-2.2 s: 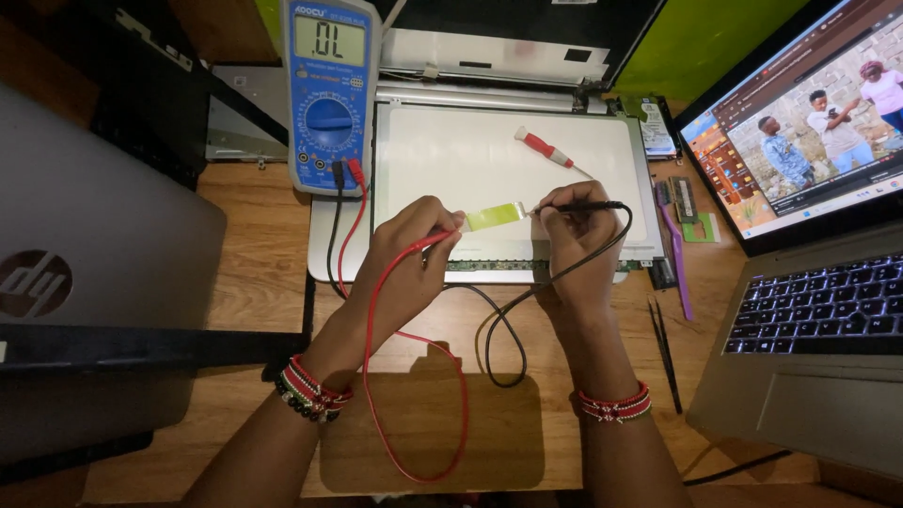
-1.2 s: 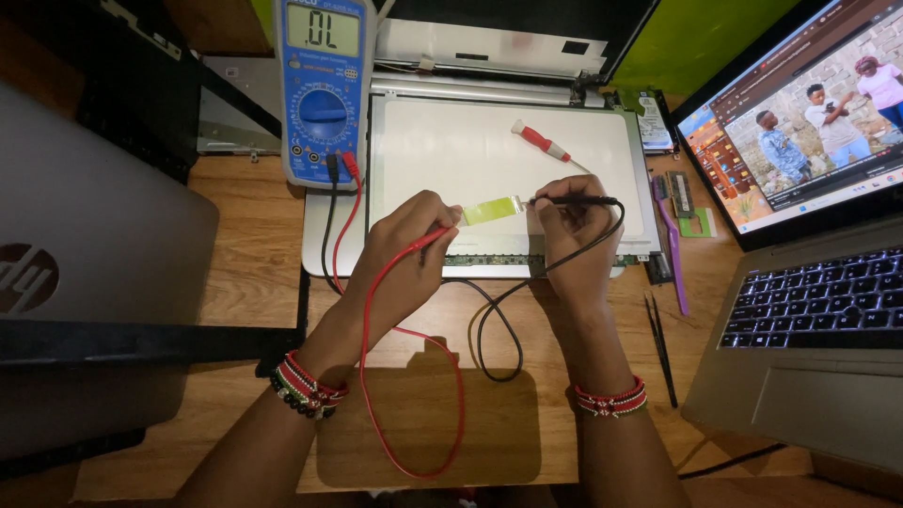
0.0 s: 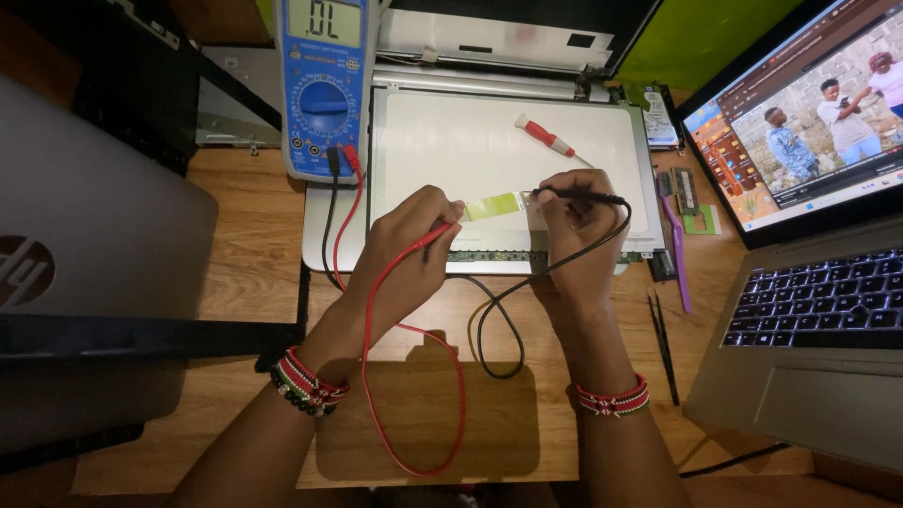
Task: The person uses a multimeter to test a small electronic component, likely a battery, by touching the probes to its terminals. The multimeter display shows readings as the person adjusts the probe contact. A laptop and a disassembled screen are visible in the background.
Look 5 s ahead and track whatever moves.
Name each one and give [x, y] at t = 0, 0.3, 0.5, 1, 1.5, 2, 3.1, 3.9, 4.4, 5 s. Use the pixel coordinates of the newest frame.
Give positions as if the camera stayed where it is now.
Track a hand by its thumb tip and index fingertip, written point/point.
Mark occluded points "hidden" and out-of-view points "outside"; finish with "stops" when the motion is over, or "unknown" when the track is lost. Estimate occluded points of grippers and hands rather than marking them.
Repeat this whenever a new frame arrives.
red multimeter probe: [432, 236] [440, 238] [440, 236] [442, 234] [426, 213] stops
left hand: [460, 224]/[456, 230] [467, 227]/[462, 228] [466, 226]/[463, 227] [467, 224]/[470, 223] [451, 206]/[448, 201] [454, 209]/[448, 204] [460, 211]/[459, 200] [457, 211]/[455, 206] stops

